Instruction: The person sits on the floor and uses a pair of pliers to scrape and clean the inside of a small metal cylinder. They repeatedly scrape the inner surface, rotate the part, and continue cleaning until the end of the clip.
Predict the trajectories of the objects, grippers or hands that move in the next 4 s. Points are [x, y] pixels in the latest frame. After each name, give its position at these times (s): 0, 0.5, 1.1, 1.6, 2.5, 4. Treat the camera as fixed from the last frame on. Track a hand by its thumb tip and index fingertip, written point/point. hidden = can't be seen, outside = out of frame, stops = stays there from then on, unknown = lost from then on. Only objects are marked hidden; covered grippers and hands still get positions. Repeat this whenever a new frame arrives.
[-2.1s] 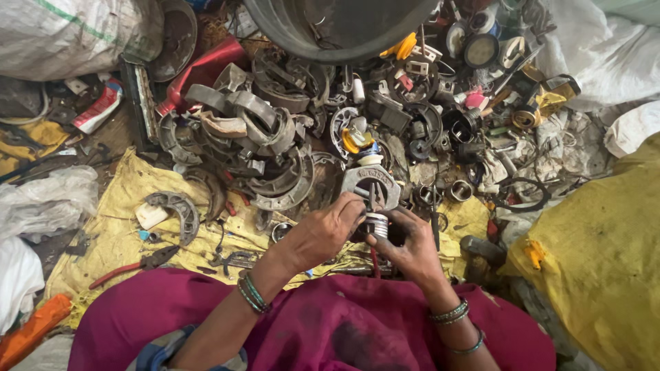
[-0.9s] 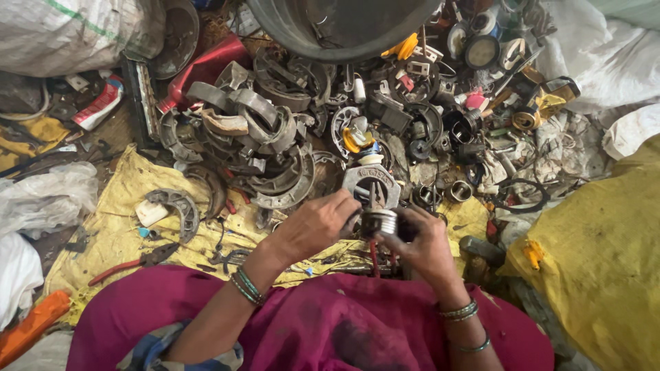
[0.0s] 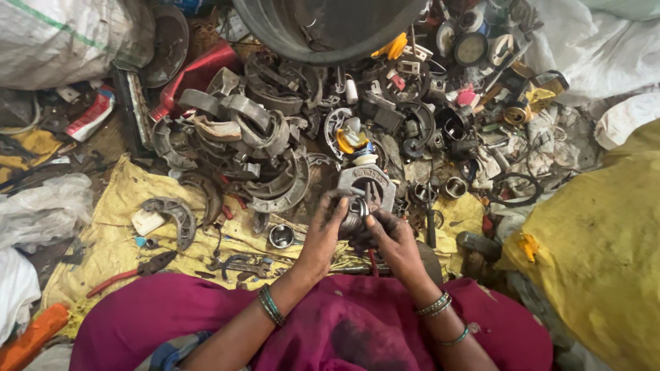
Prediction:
small grooved metal piston: [354, 213] [355, 210] [355, 216] [355, 217] [356, 204] [350, 198]
left hand: [344, 201]/[349, 194] [361, 219]/[358, 195] [364, 222]/[361, 200] [356, 213]/[361, 209] [363, 219]/[356, 184] [353, 213]/[349, 185]
right hand: [369, 218]/[362, 224] [383, 213]/[379, 207] [383, 224]/[381, 217] [373, 235]/[376, 220] [370, 229]/[375, 208] [412, 214]/[424, 199]

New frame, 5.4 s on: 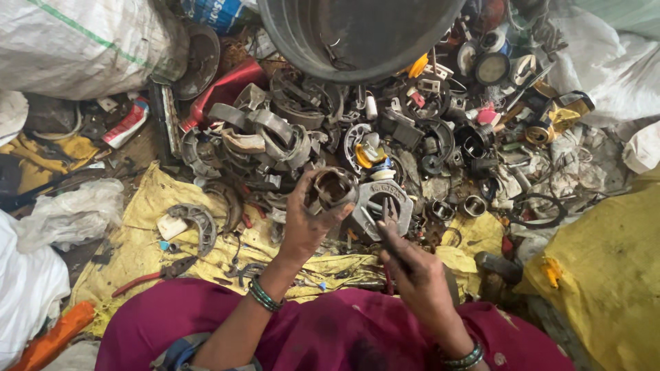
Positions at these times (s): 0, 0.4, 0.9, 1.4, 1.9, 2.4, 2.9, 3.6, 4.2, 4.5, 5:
small grooved metal piston: [333, 191] [334, 192] [338, 194] [355, 202] [343, 195] [345, 195] [345, 195] [351, 198] [357, 208] [374, 219] [381, 226]
dark-handled screwdriver: [384, 235] [382, 236] [386, 240] [404, 233] [388, 240] [384, 239] [384, 238] [386, 238] [425, 227] [431, 234] [430, 239]
left hand: [352, 206]/[337, 175] [352, 211]/[336, 172] [358, 216]/[339, 175] [365, 227]/[358, 191] [363, 218]/[341, 171] [364, 220]/[344, 173] [366, 220]/[346, 173] [371, 218]/[346, 178] [372, 226]/[362, 198] [387, 248]/[378, 196] [388, 257]/[385, 205]
right hand: [383, 257]/[383, 227] [380, 257]/[382, 225] [381, 254]/[382, 225] [409, 232]/[403, 204] [392, 249]/[384, 234] [385, 246]/[383, 230] [384, 246]/[380, 231] [383, 242]/[386, 226] [421, 220]/[415, 218] [408, 234]/[401, 230] [408, 242]/[400, 243]

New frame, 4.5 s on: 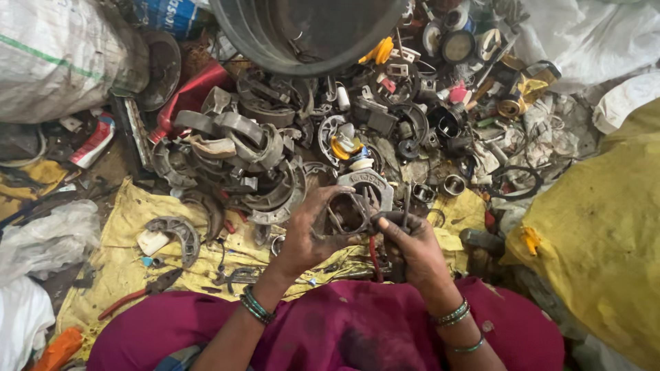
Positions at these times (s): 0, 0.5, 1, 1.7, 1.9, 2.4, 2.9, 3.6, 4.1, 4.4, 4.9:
small grooved metal piston: [346, 213] [354, 219] [355, 217] [354, 222] [350, 220] [355, 226] [367, 231] [367, 219] [365, 231] [362, 230] [349, 216]
left hand: [360, 242]/[347, 189] [363, 250]/[356, 198] [354, 230]/[357, 199] [358, 239]/[360, 200] [356, 237]/[356, 198] [363, 244]/[366, 211] [364, 242]/[371, 211] [354, 218]/[361, 208] [357, 225]/[366, 214] [370, 259]/[370, 210] [370, 238]/[363, 206]
right hand: [383, 224]/[377, 221] [384, 232]/[376, 235] [381, 234]/[378, 234] [381, 233]/[383, 233] [380, 233]/[381, 231] [373, 231]/[373, 218] [393, 221]/[392, 221] [390, 214]/[385, 222] [387, 221]/[381, 220] [381, 220]/[380, 222] [389, 214]/[385, 225]

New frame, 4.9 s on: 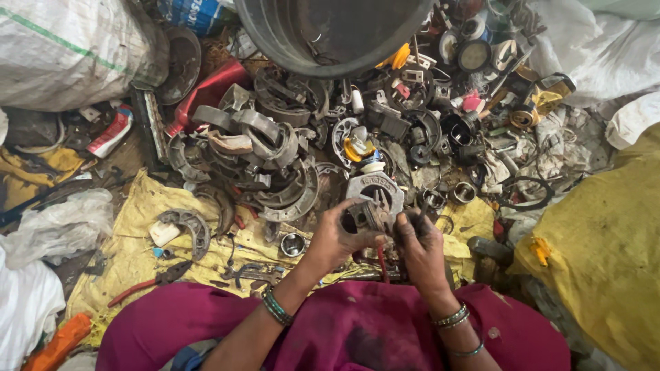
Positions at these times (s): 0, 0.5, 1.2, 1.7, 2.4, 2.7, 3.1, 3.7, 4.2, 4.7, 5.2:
small grooved metal piston: [362, 217] [356, 215] [368, 223] [371, 220] [368, 228] [363, 235] [351, 207] [336, 198] [336, 199] [342, 202] [344, 207]
dark-handled screwdriver: [423, 218] [423, 230] [419, 214] [417, 214] [448, 213] [440, 241] [419, 232] [389, 218] [383, 224] stops
left hand: [383, 239]/[376, 208] [380, 235]/[371, 205] [369, 227]/[366, 208] [382, 240]/[373, 202] [361, 244]/[386, 230] [360, 251]/[366, 222] [362, 217]/[358, 197] [328, 188]/[336, 183] [348, 201]/[344, 184] [363, 214]/[343, 183] [366, 220]/[344, 184]
right hand: [401, 217]/[397, 228] [407, 223]/[408, 226] [404, 214]/[396, 222] [399, 218]/[391, 226] [437, 201]/[438, 209] [420, 248]/[419, 249] [439, 90]/[449, 72] [390, 228]/[388, 214] [380, 228]/[379, 212] [382, 228]/[381, 213] [384, 232]/[381, 215]

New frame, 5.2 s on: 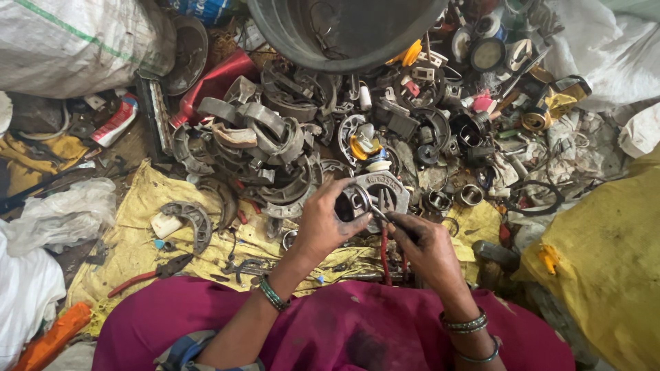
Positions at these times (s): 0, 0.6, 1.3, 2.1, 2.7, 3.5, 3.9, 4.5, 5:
small grooved metal piston: [352, 203] [366, 216] [368, 227] [350, 208] [357, 212] [366, 223] [352, 206] [355, 208] [345, 192]
dark-handled screwdriver: [392, 223] [412, 212] [412, 218] [396, 225] [409, 214] [408, 220] [399, 223] [396, 225] [390, 215]
left hand: [374, 217]/[353, 180] [386, 237]/[367, 199] [383, 249]/[370, 213] [371, 230]/[353, 197] [375, 232]/[358, 197] [384, 245]/[367, 207] [372, 228]/[356, 190] [372, 232]/[357, 190] [369, 211]/[352, 171]

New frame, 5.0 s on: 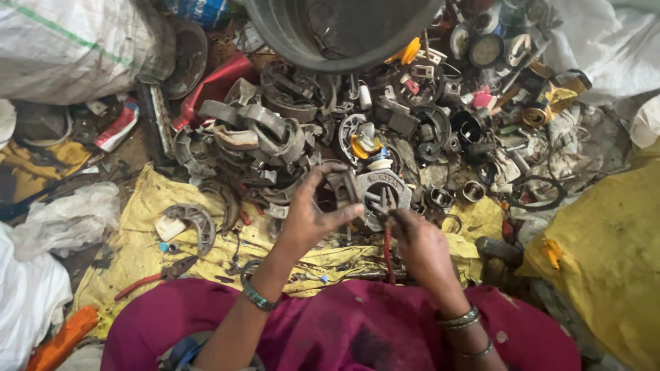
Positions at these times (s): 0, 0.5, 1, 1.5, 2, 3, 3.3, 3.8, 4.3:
small grooved metal piston: [339, 192] [342, 199] [331, 196] [335, 196] [344, 200] [359, 207] [359, 209] [373, 214] [367, 211]
dark-handled screwdriver: [387, 213] [377, 223] [367, 224] [369, 225] [382, 218] [393, 215] [392, 215] [423, 209] [401, 213]
left hand: [364, 210]/[346, 170] [331, 188]/[335, 178] [339, 195]/[332, 180] [345, 198]/[334, 178] [358, 205]/[344, 186] [365, 209]/[371, 192] [374, 225]/[374, 191] [385, 237]/[385, 192] [381, 228]/[371, 189]
right hand: [392, 222]/[392, 210] [376, 234]/[379, 215] [363, 235]/[369, 214] [366, 235]/[369, 216] [378, 227]/[381, 211] [385, 221]/[387, 213] [388, 218]/[390, 211] [412, 210]/[407, 210] [398, 213]/[402, 205]

